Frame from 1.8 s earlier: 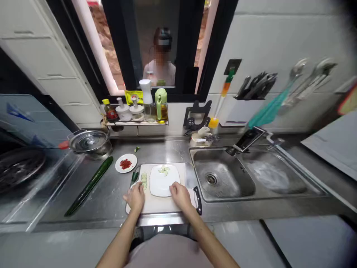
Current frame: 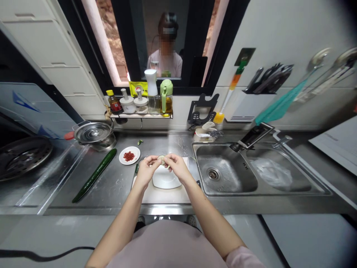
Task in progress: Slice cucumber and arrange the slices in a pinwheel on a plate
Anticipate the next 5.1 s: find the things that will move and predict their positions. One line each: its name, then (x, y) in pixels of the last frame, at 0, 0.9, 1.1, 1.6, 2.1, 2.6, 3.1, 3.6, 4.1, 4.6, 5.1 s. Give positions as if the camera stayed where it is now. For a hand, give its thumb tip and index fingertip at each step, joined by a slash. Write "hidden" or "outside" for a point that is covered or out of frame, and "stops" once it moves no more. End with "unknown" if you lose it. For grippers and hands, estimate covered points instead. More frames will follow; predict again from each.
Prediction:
thin cucumber slice: (162, 160) (164, 160) (164, 161) (164, 163) (167, 163) (166, 163) (166, 164) (168, 171) (170, 173) (172, 172) (175, 168)
left hand: (162, 159)/(161, 159) (163, 159)/(164, 162) (164, 160)/(164, 163) (163, 160)/(163, 161) (163, 162)/(165, 162) (162, 164)/(164, 163) (161, 166)/(163, 164) (164, 167)/(169, 176) (170, 172)/(169, 170) (173, 173)/(171, 167) (174, 170)/(175, 163)
right hand: (163, 157)/(164, 160) (165, 157)/(167, 162) (164, 157)/(166, 162) (164, 158)/(166, 163) (166, 161)/(167, 163) (166, 164)/(170, 165) (165, 165)/(170, 167) (171, 168)/(171, 171) (173, 173)/(172, 175) (175, 174)/(176, 177) (178, 172)/(178, 174)

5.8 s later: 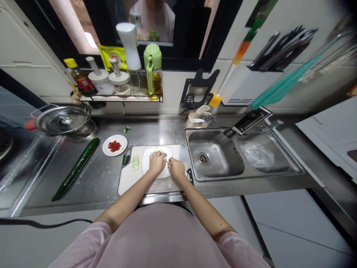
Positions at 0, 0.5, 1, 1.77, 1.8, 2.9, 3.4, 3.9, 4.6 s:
thin cucumber slice: (135, 168) (135, 168) (135, 168) (135, 168) (135, 168) (135, 168) (135, 167) (141, 166) (146, 170)
left hand: (165, 159)/(167, 155) (166, 159)/(166, 157) (166, 159)/(166, 157) (166, 159)/(166, 156) (166, 159)/(166, 156) (130, 171)/(128, 170) (134, 169)/(132, 168) (140, 164)/(140, 162) (146, 169)/(146, 161)
right hand: (169, 163)/(169, 162) (169, 165)/(169, 164) (170, 165)/(169, 164) (170, 164)/(168, 163) (170, 164)/(168, 162) (180, 164)/(178, 163) (179, 166)/(177, 165) (168, 164)/(166, 163) (148, 167)/(151, 168)

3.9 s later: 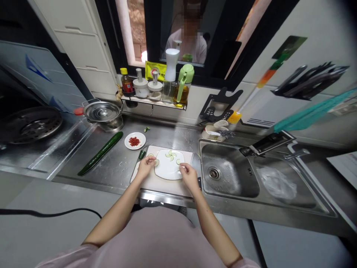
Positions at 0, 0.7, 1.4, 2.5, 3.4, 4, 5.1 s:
thin cucumber slice: (156, 162) (165, 163) (169, 168) (169, 169) (168, 170) (171, 168) (180, 162)
left hand: (156, 161)/(156, 159) (165, 162)/(165, 157) (167, 166)/(167, 162) (165, 167)/(167, 167) (167, 164)/(168, 161) (169, 167)/(168, 162) (176, 164)/(175, 163)
right hand: (181, 166)/(179, 165) (167, 161)/(168, 164) (168, 163)/(169, 167) (168, 164)/(168, 166) (169, 167)/(170, 170) (172, 168)/(174, 171) (182, 162)/(181, 162)

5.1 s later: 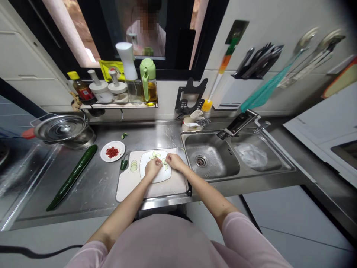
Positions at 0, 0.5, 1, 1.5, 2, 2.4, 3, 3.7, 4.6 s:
thin cucumber slice: (133, 169) (133, 169) (133, 169) (133, 169) (133, 169) (133, 169) (133, 169) (133, 168) (145, 169)
left hand: (161, 164)/(161, 163) (162, 164)/(162, 163) (162, 162)/(161, 162) (163, 162)/(162, 163) (148, 165)/(147, 164) (132, 172)/(130, 170) (132, 170)/(131, 168) (131, 171)/(133, 167) (144, 168)/(146, 162)
right hand: (167, 160)/(166, 160) (167, 159)/(167, 160) (170, 158)/(170, 158) (171, 161)/(172, 161) (176, 160)/(175, 162) (178, 168)/(177, 170) (175, 173)/(174, 175) (171, 175)/(171, 178) (147, 165)/(149, 168)

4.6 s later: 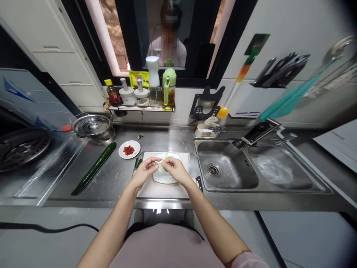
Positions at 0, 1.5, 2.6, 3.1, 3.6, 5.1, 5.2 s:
thin cucumber slice: (161, 166) (166, 176) (164, 177) (164, 170) (167, 170) (167, 176) (167, 176)
left hand: (160, 166)/(161, 161) (162, 174)/(164, 173) (165, 172)/(164, 173) (166, 169)/(163, 165) (167, 168)/(166, 162) (165, 175)/(166, 174) (165, 175)/(166, 174)
right hand: (162, 164)/(163, 166) (165, 171)/(165, 174) (163, 173)/(165, 177) (163, 169)/(166, 173) (166, 169)/(170, 174) (169, 180)/(169, 179) (169, 180)/(168, 179)

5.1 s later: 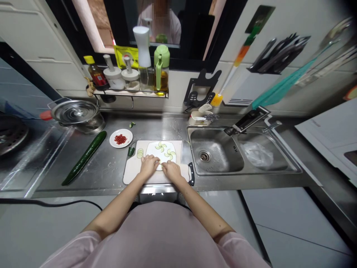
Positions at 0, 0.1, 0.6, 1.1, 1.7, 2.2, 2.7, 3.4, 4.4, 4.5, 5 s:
thin cucumber slice: (139, 156) (139, 156) (139, 156) (139, 156) (139, 156) (139, 155) (147, 155) (158, 154) (158, 158) stops
left hand: (159, 162)/(160, 161) (159, 162)/(160, 161) (159, 161)/(160, 161) (153, 167)/(154, 166) (139, 158)/(136, 156) (139, 156)/(137, 155) (146, 154)/(144, 153) (159, 154)/(158, 153) (156, 155)/(157, 155) (156, 154)/(158, 155) (159, 157)/(159, 151)
right hand: (163, 167)/(163, 166) (163, 167)/(162, 166) (162, 166)/(162, 165) (172, 165)/(169, 165) (177, 164)/(174, 164) (169, 164)/(167, 163) (168, 160)/(166, 158) (159, 152)/(160, 155) (160, 154)/(160, 157) (159, 154)/(160, 158) (161, 157)/(160, 160)

